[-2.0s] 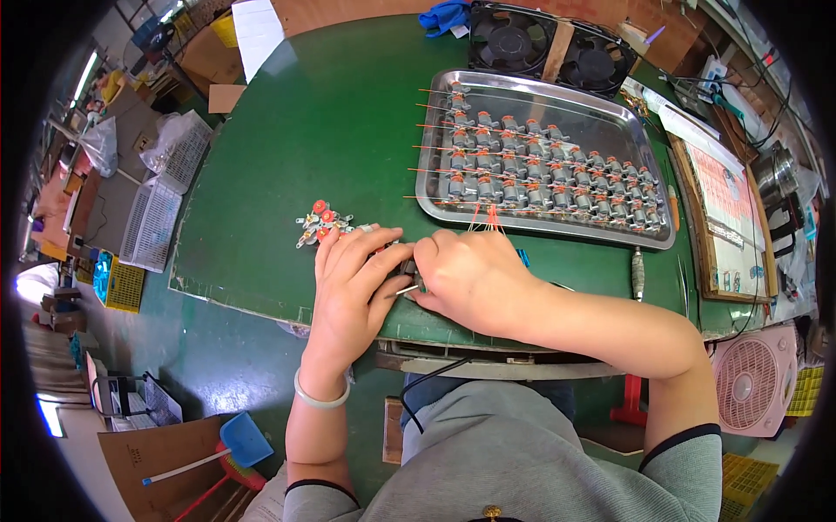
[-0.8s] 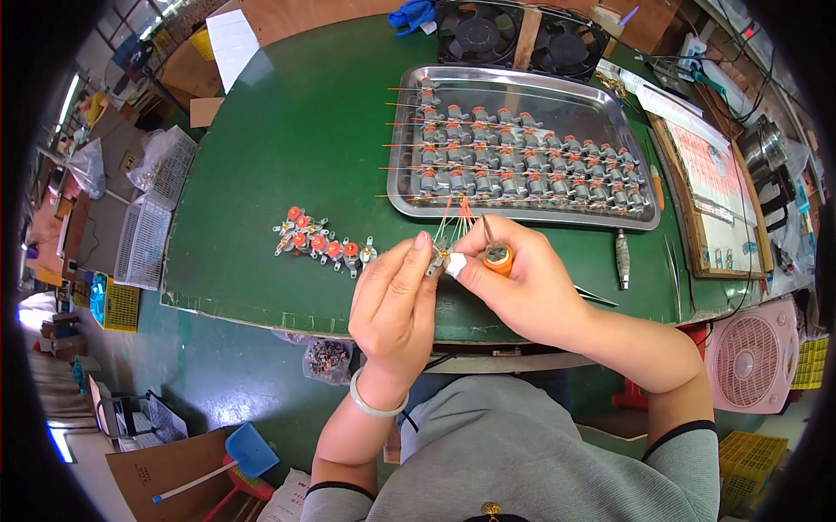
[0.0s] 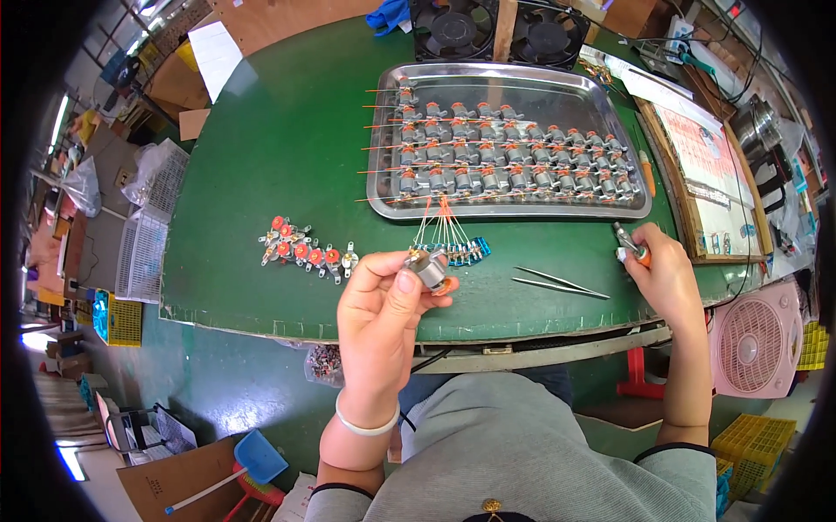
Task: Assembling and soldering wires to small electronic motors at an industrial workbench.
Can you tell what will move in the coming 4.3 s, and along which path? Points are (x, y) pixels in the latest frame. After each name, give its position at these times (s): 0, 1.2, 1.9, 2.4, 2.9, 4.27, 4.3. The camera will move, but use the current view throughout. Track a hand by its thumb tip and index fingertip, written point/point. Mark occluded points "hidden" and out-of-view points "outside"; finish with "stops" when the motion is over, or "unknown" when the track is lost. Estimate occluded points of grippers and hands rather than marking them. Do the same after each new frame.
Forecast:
orange-handled screwdriver: (641, 256) (616, 276) (617, 281) (605, 289) (578, 285) (550, 281) (558, 276)
small metal motor with orange cap: (427, 270) (525, 237) (529, 247) (423, 253) (385, 287) (415, 284) (421, 288)
gray tape-wrapped metal tool: (626, 241) (563, 269) (562, 275) (576, 272) (564, 274) stops
left hand: (403, 275)/(411, 259) (497, 246)/(508, 228) (502, 252)/(511, 232) (398, 260)/(404, 244) (368, 295)/(361, 279) (406, 293)/(400, 276) (414, 299)/(407, 282)
right hand: (628, 256)/(643, 242) (576, 294)/(567, 268) (583, 286)/(572, 292) (581, 289)/(594, 261) (552, 294)/(560, 254) (520, 275)/(493, 214) (519, 281)/(496, 211)

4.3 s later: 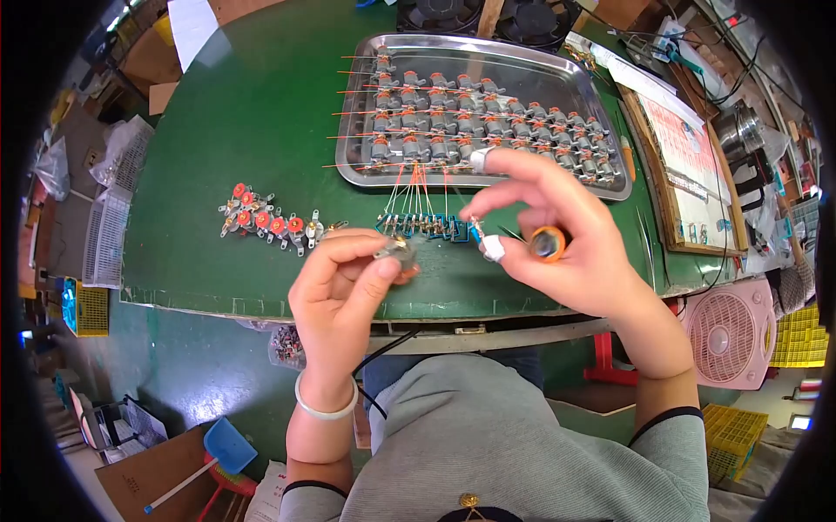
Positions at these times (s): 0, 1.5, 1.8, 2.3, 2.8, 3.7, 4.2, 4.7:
orange-handled screwdriver: (546, 243) (538, 244) (523, 305) (499, 282) (496, 270) (491, 284) (567, 236) (515, 212)
small metal motor with orange cap: (398, 253) (456, 244) (422, 232) (411, 214) (418, 220) (405, 237) (452, 274) (456, 276)
thin orange-tipped needle lead: (477, 227) (472, 216) (445, 196) (434, 165) (430, 171) (402, 196) (476, 248) hidden
left hand: (390, 265)/(384, 246) (444, 256)/(432, 234) (408, 237)/(396, 201) (390, 228)/(390, 187) (399, 237)/(389, 194) (391, 257)/(369, 209) (447, 290)/(443, 247) (449, 292)/(451, 255)
right hand: (503, 248)/(484, 171) (490, 262)/(499, 199) (509, 320)/(516, 282) (488, 303)/(512, 265) (506, 285)/(499, 261) (518, 274)/(504, 276) (558, 263)/(571, 194) (525, 218)/(527, 145)

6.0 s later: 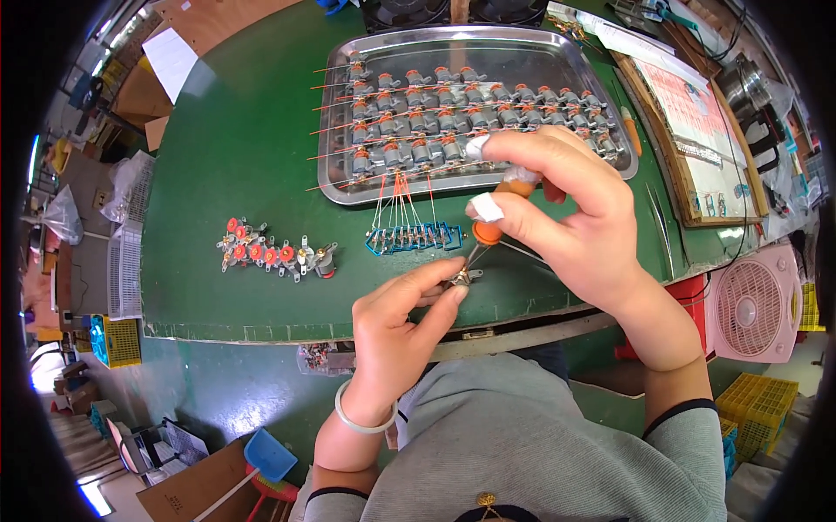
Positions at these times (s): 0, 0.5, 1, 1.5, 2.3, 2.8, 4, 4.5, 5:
orange-handled screwdriver: (496, 218) (501, 219) (549, 225) (561, 238) (545, 285) (533, 283) (529, 259) (565, 227) (637, 199)
small metal motor with orange cap: hidden (461, 277) (460, 277) (468, 278) (467, 255) (464, 244) (438, 232) (451, 236) (447, 235)
metal tweezers: (529, 254) (529, 254) (529, 254) (529, 254) (529, 254) (529, 254) (529, 254) (546, 224) (616, 201)
thin orange-tipped needle lead: hidden hidden (481, 251) (485, 247) (481, 213) hidden (390, 222) (404, 224) (393, 224)
right hand: (506, 201)/(486, 140) (513, 225)/(490, 146) (527, 199)/(577, 203) (510, 247)/(494, 238) (491, 295)/(497, 261) (483, 273)/(477, 246) (536, 259)/(540, 233) (547, 240)/(553, 225) (606, 200)/(603, 194)

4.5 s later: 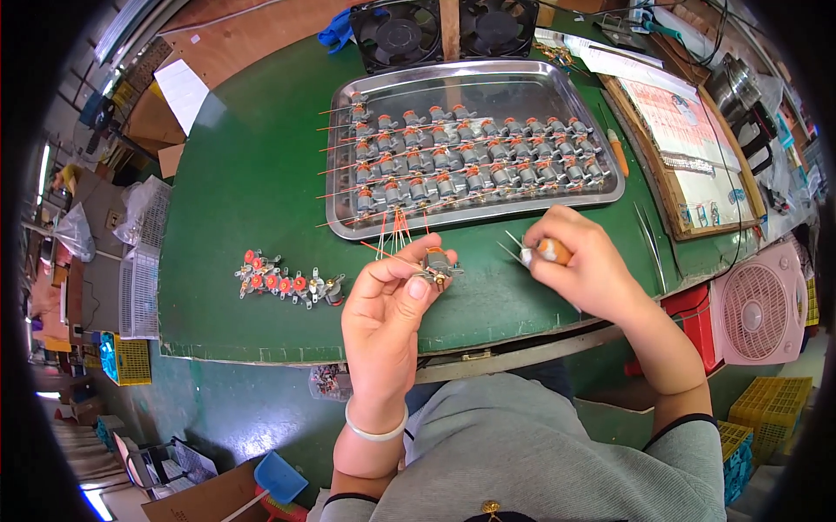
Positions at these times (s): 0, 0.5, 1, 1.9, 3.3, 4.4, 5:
orange-handled screwdriver: (551, 251) (620, 218) (616, 256) (562, 279) (532, 307) (500, 111) (465, 196)
small metal motor with orange cap: (436, 268) (435, 266) (456, 272) (467, 288) (470, 280) (498, 120) (474, 106)
metal tweezers: (521, 252) (590, 224) (596, 234) (514, 313) (493, 296) (533, 288) (533, 288)
thin orange-tipped needle lead: (395, 258) (384, 258) (409, 259) (432, 301) hidden hidden hidden
left hand: (421, 280)/(420, 266) (419, 282)/(414, 269) (438, 286)/(432, 269) (469, 313)/(446, 288) (473, 307)/(447, 281) (402, 292)/(379, 271) (380, 288)/(372, 275)
right hand: (534, 265)/(539, 249) (589, 222)/(586, 216) (592, 266)/(601, 235) (520, 318)/(509, 324) (503, 321)/(507, 291) (511, 114)/(493, 105) (462, 196)/(444, 177)

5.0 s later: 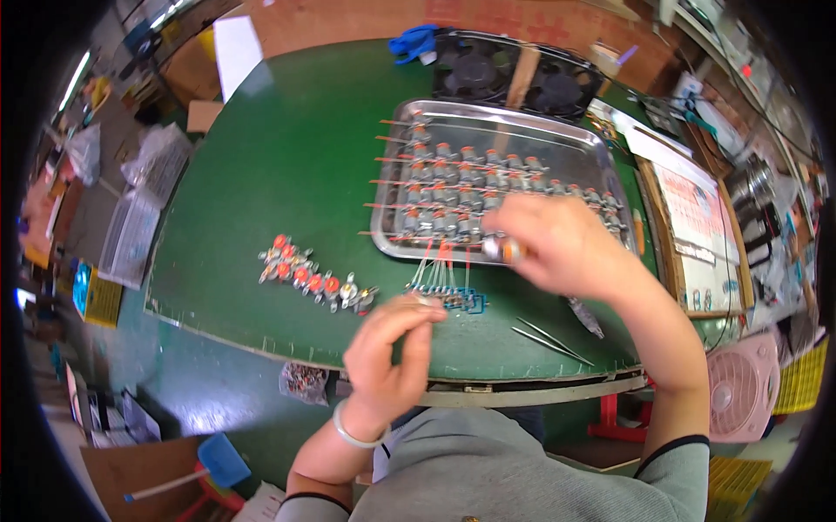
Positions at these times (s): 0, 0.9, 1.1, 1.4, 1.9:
orange-handled screwdriver: (509, 249) (390, 311) (417, 299) (450, 308) (467, 305)
small metal motor with orange cap: (364, 301) (367, 301) (369, 309) (383, 311) (422, 313)
left hand: (414, 316)/(413, 303) (357, 297)/(360, 278) (383, 324)/(367, 288) (392, 321)/(381, 284) (410, 311)/(413, 284)
right hand: (506, 248)/(496, 228) (384, 315)/(397, 295) (387, 319)/(402, 301) (422, 319)/(418, 294) (443, 324)/(450, 307)

